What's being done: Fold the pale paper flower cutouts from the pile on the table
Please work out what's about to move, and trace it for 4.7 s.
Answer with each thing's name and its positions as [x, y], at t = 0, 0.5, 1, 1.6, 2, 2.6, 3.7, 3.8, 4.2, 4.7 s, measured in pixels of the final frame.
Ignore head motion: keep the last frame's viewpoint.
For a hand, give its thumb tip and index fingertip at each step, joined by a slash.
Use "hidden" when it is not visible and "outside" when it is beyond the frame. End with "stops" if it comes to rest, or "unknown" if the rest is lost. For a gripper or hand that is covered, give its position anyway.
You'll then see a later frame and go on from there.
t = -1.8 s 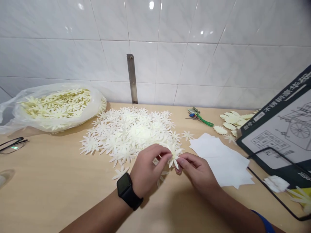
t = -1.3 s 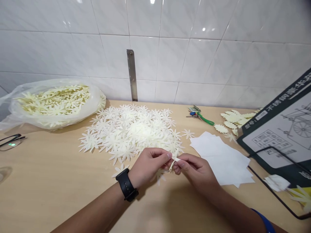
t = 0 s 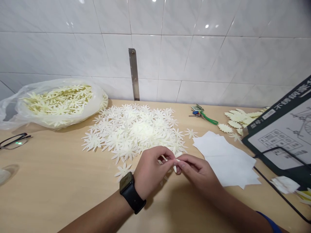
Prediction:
stack of pale paper flower cutouts: [176, 161] [177, 155] [178, 160] [177, 148] [178, 159] [175, 151] [176, 149] stops
left hand: [176, 161]/[176, 164] [149, 135]/[144, 125] [177, 157]/[179, 160] [152, 138]/[156, 130] [175, 157]/[179, 159] [142, 130]/[143, 130] [161, 138]/[158, 142] [160, 138]/[157, 136] [162, 136]/[160, 142] [165, 140]/[157, 149]
right hand: [177, 162]/[177, 171] [182, 155]/[180, 164] [180, 159]/[180, 168] [182, 152]/[179, 161] [177, 159]/[179, 166] [182, 154]/[178, 162] [181, 153]/[178, 162] [182, 152]/[179, 161] [184, 151]/[180, 158] [183, 152]/[180, 158]

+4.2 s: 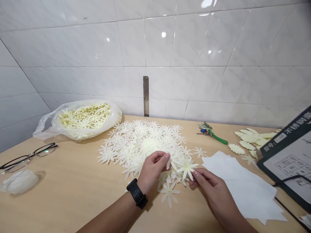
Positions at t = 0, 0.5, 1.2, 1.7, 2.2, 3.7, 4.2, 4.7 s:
stack of pale paper flower cutouts: [187, 168] [187, 169] [188, 169] [188, 172] [185, 180] [185, 172] [185, 172] [186, 180]
left hand: [172, 154]/[170, 160] [175, 158]/[167, 166] [141, 136]/[138, 139] [183, 171]/[185, 173] [187, 176]/[186, 182] [157, 146]/[154, 146] [150, 145]/[150, 137] [185, 177]/[189, 181]
right hand: [193, 171]/[189, 178] [193, 172]/[189, 178] [192, 174]/[190, 179] [190, 175]/[190, 183] [187, 180]/[188, 190] [191, 172]/[189, 181] [193, 172]/[191, 181] [189, 177]/[190, 184]

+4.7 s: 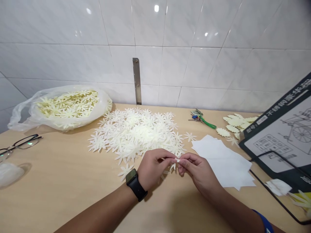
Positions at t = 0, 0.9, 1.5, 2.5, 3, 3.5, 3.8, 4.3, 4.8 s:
stack of pale paper flower cutouts: [176, 161] [172, 156] [175, 164] [174, 160] [175, 155] [177, 153] [178, 162] [179, 161] [173, 156]
left hand: [175, 159]/[178, 162] [148, 135]/[150, 131] [173, 161]/[177, 164] [173, 158]/[172, 160] [166, 149]/[165, 151] [147, 133]/[148, 129] [181, 164]/[182, 163] [182, 164]/[184, 163] [155, 136]/[154, 141]

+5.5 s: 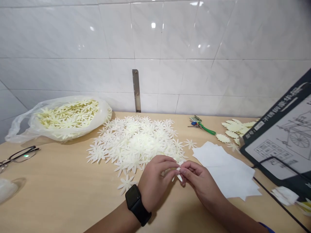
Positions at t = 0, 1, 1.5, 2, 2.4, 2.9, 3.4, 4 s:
stack of pale paper flower cutouts: [179, 173] [174, 169] [176, 174] [174, 177] [182, 162] [177, 166] [180, 174] [177, 168]
left hand: [179, 171]/[183, 171] [174, 166]/[174, 170] [175, 170]/[176, 174] [174, 171]/[172, 176] [160, 149]/[155, 152] [153, 150]/[156, 148] [177, 171]/[182, 172] [174, 167]/[176, 168]
right hand: [179, 167]/[179, 176] [180, 167]/[177, 174] [178, 168]/[177, 174] [177, 170]/[174, 176] [186, 159]/[186, 165] [181, 165]/[182, 167] [179, 169]/[182, 174] [180, 168]/[181, 172]

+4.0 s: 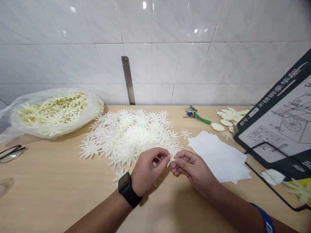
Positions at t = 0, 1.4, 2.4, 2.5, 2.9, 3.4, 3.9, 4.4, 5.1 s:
left hand: [169, 158]/[171, 159] [168, 159]/[172, 160] [164, 153]/[168, 152] [168, 159]/[173, 157] [167, 159]/[169, 160] [149, 138]/[148, 138] [158, 148]/[161, 144] [170, 159]/[171, 161] [148, 141]/[154, 139]
right hand: [175, 158]/[176, 162] [173, 161]/[173, 168] [173, 157]/[174, 165] [173, 157]/[175, 166] [173, 159]/[173, 168] [175, 155]/[174, 165] [176, 155]/[177, 164] [174, 159]/[176, 167] [175, 154]/[176, 163]

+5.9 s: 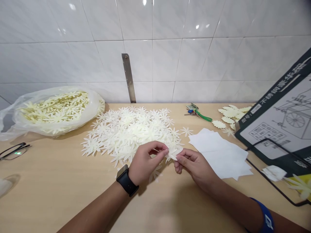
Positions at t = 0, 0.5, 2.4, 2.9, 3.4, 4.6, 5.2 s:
stack of pale paper flower cutouts: hidden hidden hidden hidden [158, 135] [177, 156] [178, 149]
left hand: [169, 151]/[169, 153] [147, 135]/[145, 124] [50, 110]/[48, 109] [51, 100]/[47, 97] [151, 122]/[152, 122] [172, 155]/[178, 146] [172, 152]/[172, 142]

